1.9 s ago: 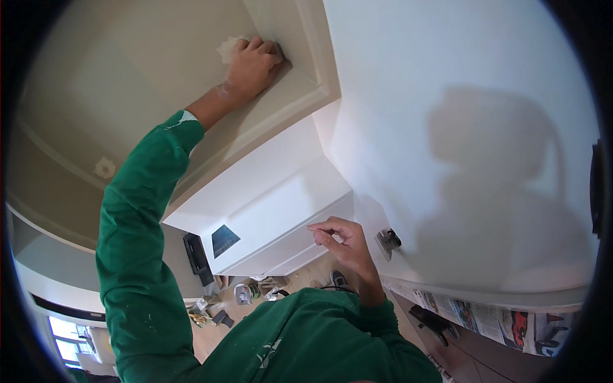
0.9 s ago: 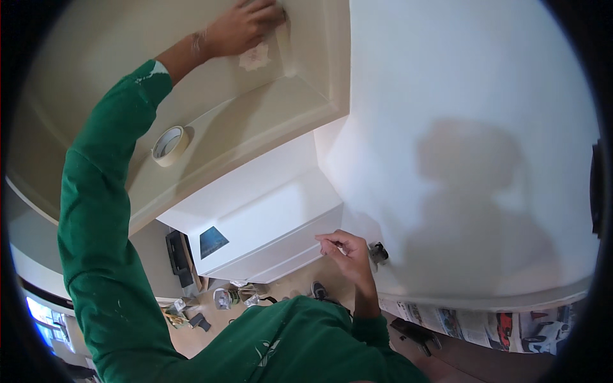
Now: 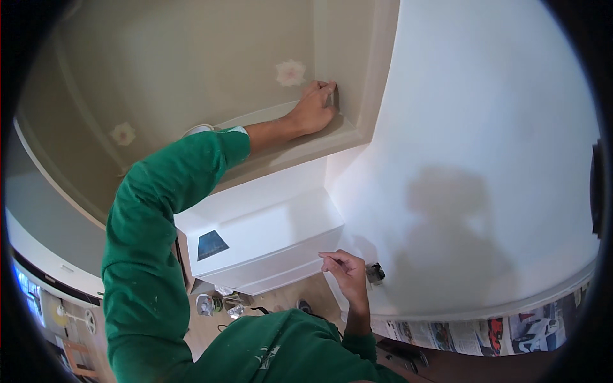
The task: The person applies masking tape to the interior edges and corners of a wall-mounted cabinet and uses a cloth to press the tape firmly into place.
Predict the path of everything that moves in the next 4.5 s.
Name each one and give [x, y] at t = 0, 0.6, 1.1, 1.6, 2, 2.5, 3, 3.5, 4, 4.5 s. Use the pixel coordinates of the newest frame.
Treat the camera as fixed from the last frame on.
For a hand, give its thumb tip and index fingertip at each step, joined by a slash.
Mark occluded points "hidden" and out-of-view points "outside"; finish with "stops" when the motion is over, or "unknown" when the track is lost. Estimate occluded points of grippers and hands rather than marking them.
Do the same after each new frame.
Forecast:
small dark sanding pad: [334, 98] outside outside [333, 48] [332, 1] outside outside outside outside outside
left hand: [329, 105]/[333, 82] outside outside [328, 53]/[334, 46] [332, 15]/outside outside outside outside outside outside
right hand: [326, 260]/[321, 254] [330, 260]/[325, 254] [336, 258]/[331, 254] [317, 262]/[312, 257] [316, 266]/[312, 262] [328, 270]/[326, 268] [338, 271]/[335, 268] [333, 262]/[330, 259] [336, 263]/[334, 260] [330, 258]/[327, 255]

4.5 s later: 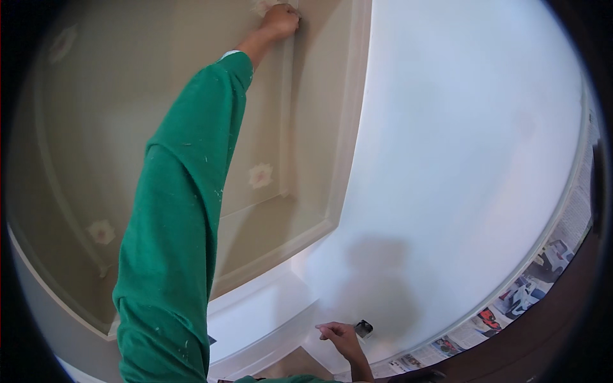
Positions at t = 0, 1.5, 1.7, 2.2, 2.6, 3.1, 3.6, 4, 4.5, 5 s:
small dark sanding pad: [297, 19] [301, 26] [294, 15] outside outside outside outside outside outside [294, 1]
left hand: [288, 19]/[295, 12] [291, 19]/[297, 13] [290, 12]/[296, 8] outside outside outside [289, 3]/outside outside outside [289, 1]/outside
right hand: [323, 328]/[318, 327] [324, 330]/[320, 329] [327, 330]/[322, 329] [329, 329]/[325, 329] [329, 326]/[324, 325] [332, 327]/[328, 326] [333, 327]/[329, 326] stops

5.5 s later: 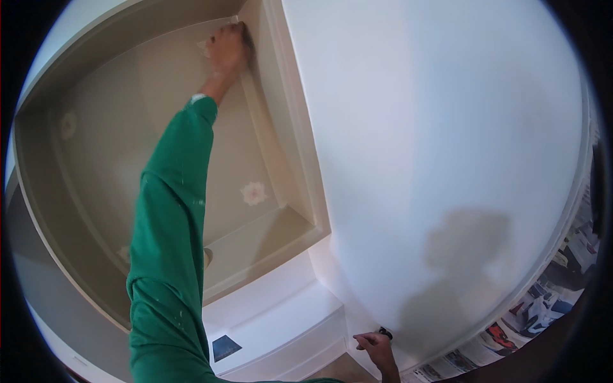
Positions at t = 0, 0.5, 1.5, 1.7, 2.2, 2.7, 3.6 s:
small dark sanding pad: [245, 36] [261, 49] hidden hidden hidden hidden hidden
left hand: [241, 43]/[237, 24] [255, 58]/[246, 32] [150, 370]/[148, 375] outside outside outside outside
right hand: [358, 338]/[356, 337] [356, 340]/[353, 340] [276, 355]/[275, 356] [257, 358]/[257, 359] outside outside outside

